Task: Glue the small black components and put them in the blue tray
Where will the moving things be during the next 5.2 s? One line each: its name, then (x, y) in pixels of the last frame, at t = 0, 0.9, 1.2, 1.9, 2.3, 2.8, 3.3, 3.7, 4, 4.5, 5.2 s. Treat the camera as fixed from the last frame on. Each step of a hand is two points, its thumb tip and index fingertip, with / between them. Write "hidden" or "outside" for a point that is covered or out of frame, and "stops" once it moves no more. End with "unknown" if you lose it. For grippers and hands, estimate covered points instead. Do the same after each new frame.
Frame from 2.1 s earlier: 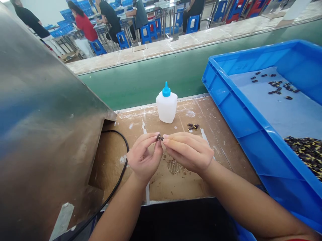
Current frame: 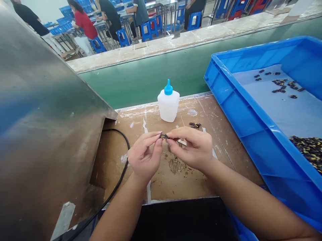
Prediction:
dark oval plastic shell: (161, 135) (160, 137) (160, 138) (161, 138) (161, 138) (161, 138) (162, 138) (163, 138) (163, 139) (163, 141) (164, 142)
left hand: (160, 141)/(162, 138) (158, 138)/(159, 141) (158, 139)/(159, 143) (162, 139)/(159, 142) (163, 138)/(159, 143) (164, 136)/(159, 142) (164, 137)/(160, 142) stops

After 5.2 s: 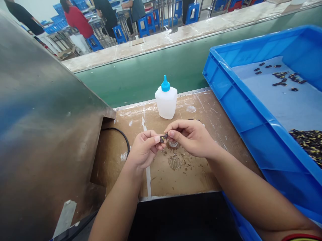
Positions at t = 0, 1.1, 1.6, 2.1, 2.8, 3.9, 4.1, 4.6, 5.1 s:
dark oval plastic shell: (162, 139) (162, 140) (162, 141) (162, 140) (149, 134) (154, 130) (155, 129) (153, 130) (152, 129)
small black and yellow component: (166, 136) (166, 136) (167, 136) (167, 136) (182, 122) (194, 128) stops
left hand: (164, 138)/(158, 142) (164, 139)/(159, 142) (164, 140)/(159, 143) (164, 139)/(159, 142) (150, 133)/(145, 138) (155, 128)/(150, 133) (156, 127)/(152, 132) (156, 128)/(151, 133) (153, 131)/(150, 131)
right hand: (167, 133)/(166, 137) (167, 133)/(167, 139) (168, 134)/(168, 139) (168, 133)/(168, 138) (183, 119)/(182, 122) (199, 130)/(200, 129) (195, 123)/(192, 123) (192, 124)/(187, 124) (186, 123)/(184, 120)

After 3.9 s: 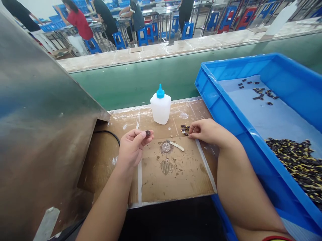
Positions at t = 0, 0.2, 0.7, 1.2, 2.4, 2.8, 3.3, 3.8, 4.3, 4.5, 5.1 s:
dark oval plastic shell: (148, 134) (149, 133) (147, 134) (146, 133) (145, 133) (140, 133) (148, 138) (152, 141) stops
small black and yellow component: (184, 129) (184, 129) (184, 129) (180, 125) (167, 143) (170, 138) (164, 142) (158, 143) stops
left hand: (149, 132)/(144, 137) (150, 132)/(146, 136) (150, 133)/(145, 137) (147, 135)/(145, 134) (145, 133)/(143, 135) (140, 133)/(139, 136) (148, 138)/(147, 139) (153, 141)/(152, 144) stops
right hand: (190, 135)/(191, 135) (187, 129)/(185, 129) (184, 130)/(180, 130) (179, 129)/(177, 126) (167, 143)/(167, 142) (172, 139)/(172, 136) (168, 145)/(166, 141) (165, 147)/(159, 144) (167, 149)/(160, 144) stops

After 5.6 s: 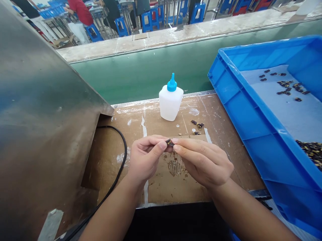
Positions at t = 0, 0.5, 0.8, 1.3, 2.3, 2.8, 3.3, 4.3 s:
left hand: (167, 142)/(169, 146) (168, 145)/(174, 140) (167, 145)/(172, 141) (167, 143)/(170, 139) (168, 146)/(172, 143) (166, 144)/(170, 140) (167, 145)/(171, 142) (164, 145)/(168, 144)
right hand: (182, 151)/(174, 149) (180, 145)/(174, 143) (178, 143)/(171, 143) (176, 147)/(171, 147) (174, 149)/(172, 148) (172, 147)/(170, 146) (176, 145)/(175, 147) (172, 149)/(171, 151)

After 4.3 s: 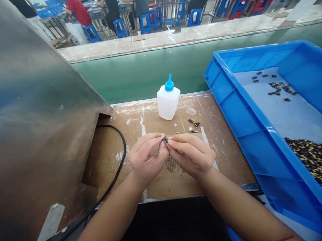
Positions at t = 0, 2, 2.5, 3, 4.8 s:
dark oval plastic shell: (165, 139) (277, 203) hidden hidden hidden
small black and yellow component: (167, 141) (279, 206) hidden hidden hidden
right hand: (169, 145)/(168, 145) (268, 195)/(271, 195) unknown

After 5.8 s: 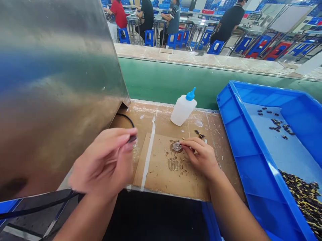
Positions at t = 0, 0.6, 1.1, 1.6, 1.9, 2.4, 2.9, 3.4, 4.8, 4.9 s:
small black and yellow component: (179, 144) (202, 142) (196, 139) (178, 130) (174, 130) (173, 130) (173, 132) (173, 132) (175, 134) (176, 134)
dark oval plastic shell: hidden (161, 118) (166, 123) (167, 124) (171, 126) (171, 127) (172, 128) (174, 129) (176, 131) (176, 131)
right hand: (184, 145)/(180, 144) (200, 144)/(199, 142) (197, 140)/(196, 139) (184, 130)/(181, 126) (179, 133)/(177, 127) (179, 134)/(176, 130) (181, 135)/(177, 132) (181, 136)/(177, 133) stops

